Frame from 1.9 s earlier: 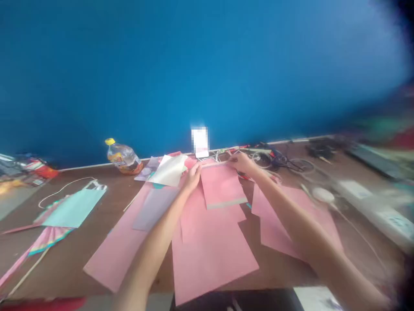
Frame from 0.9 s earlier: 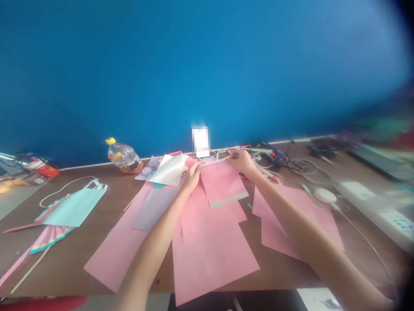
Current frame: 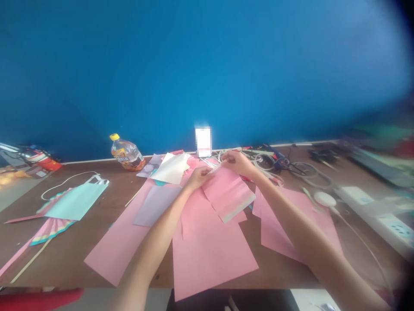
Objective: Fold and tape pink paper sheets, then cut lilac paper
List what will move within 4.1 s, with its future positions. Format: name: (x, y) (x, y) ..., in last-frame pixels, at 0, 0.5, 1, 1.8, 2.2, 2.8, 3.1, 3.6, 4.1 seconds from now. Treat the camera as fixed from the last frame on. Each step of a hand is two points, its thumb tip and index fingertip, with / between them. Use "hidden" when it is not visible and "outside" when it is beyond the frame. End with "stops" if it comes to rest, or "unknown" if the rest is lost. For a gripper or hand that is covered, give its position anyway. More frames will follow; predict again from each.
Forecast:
pink paper sheet with teal edge: (228, 193) (226, 191) (227, 197) (229, 192) (226, 197) (227, 195) (225, 195) (231, 187) (224, 183)
left hand: (215, 174)/(216, 172) (210, 167)/(213, 176) (216, 174)/(205, 179) (215, 172)/(209, 178) (216, 173)/(211, 179) (213, 171)/(208, 178) (216, 175)/(211, 178) (216, 175)/(215, 176) (211, 170)/(212, 166)
right hand: (223, 163)/(222, 160) (224, 167)/(221, 160) (221, 172)/(217, 165) (226, 164)/(224, 160) unknown

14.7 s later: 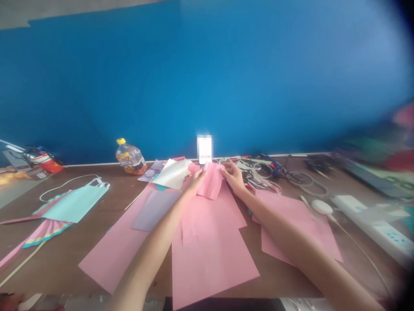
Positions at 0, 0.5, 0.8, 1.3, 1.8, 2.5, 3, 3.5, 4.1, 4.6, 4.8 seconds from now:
pink paper sheet with teal edge: (211, 181) (209, 180) (208, 178) (212, 185) (215, 183) (215, 174) (213, 172) (213, 173) (213, 169) stops
right hand: (221, 169)/(223, 167) (222, 171)/(220, 165) (221, 170)/(220, 165) (217, 174)/(219, 166) (221, 170)/(221, 172) (221, 173)/(223, 161) (221, 173)/(217, 166) (218, 176)/(223, 158) (224, 175)/(232, 157) (217, 178)/(218, 162) (222, 174)/(228, 158)

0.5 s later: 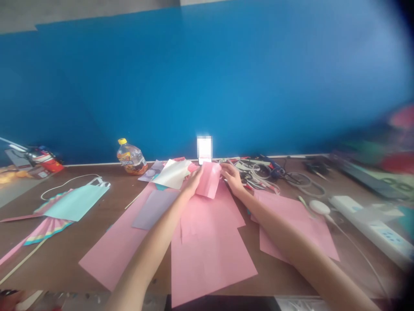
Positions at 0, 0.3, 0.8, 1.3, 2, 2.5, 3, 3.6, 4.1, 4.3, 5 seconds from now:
pink paper sheet with teal edge: (209, 181) (208, 179) (211, 185) (214, 183) (215, 174) (213, 172) (213, 173) (213, 170) (210, 170) (211, 168) (218, 180)
left hand: (202, 168)/(204, 168) (203, 168)/(205, 168) (211, 172)/(214, 172) (210, 171)/(215, 168) (209, 173)/(209, 165) unknown
right hand: (221, 171)/(220, 166) (220, 171)/(219, 166) (217, 174)/(219, 167) (221, 171)/(221, 172) (221, 174)/(223, 161) (221, 174)/(217, 166) (218, 176)/(222, 159) (223, 175)/(231, 158) (217, 178)/(218, 162) (221, 174)/(228, 158) (236, 159)/(231, 160)

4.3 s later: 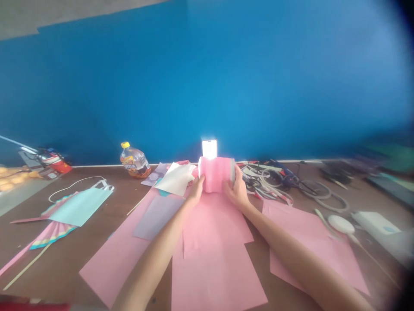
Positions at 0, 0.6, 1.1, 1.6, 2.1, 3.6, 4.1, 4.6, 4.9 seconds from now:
pink paper sheet with teal edge: (217, 175) (224, 189) (230, 209) (229, 214) (228, 215) (224, 194) (226, 194) stops
right hand: (227, 182)/(235, 165) (244, 167)/(238, 167) (226, 184)/(223, 172) (226, 185)/(219, 175) (225, 187)/(219, 175) (233, 173)/(232, 172) (234, 173)/(229, 170) (230, 176)/(226, 174) (233, 176)/(227, 176)

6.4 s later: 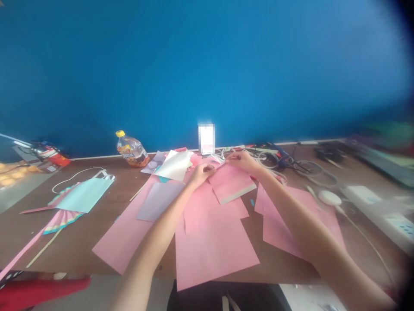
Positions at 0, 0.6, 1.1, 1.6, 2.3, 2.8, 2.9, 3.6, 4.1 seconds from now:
pink paper sheet with teal edge: (230, 182) (229, 182) (229, 179) (227, 179) (222, 187) stops
right hand: (226, 161)/(226, 162) (229, 162)/(230, 162) (230, 156)/(232, 159) (231, 160)/(230, 159) (228, 169)/(222, 167) (228, 172)/(226, 173) (228, 172)/(226, 173) (228, 170)/(230, 172) (228, 170)/(230, 172)

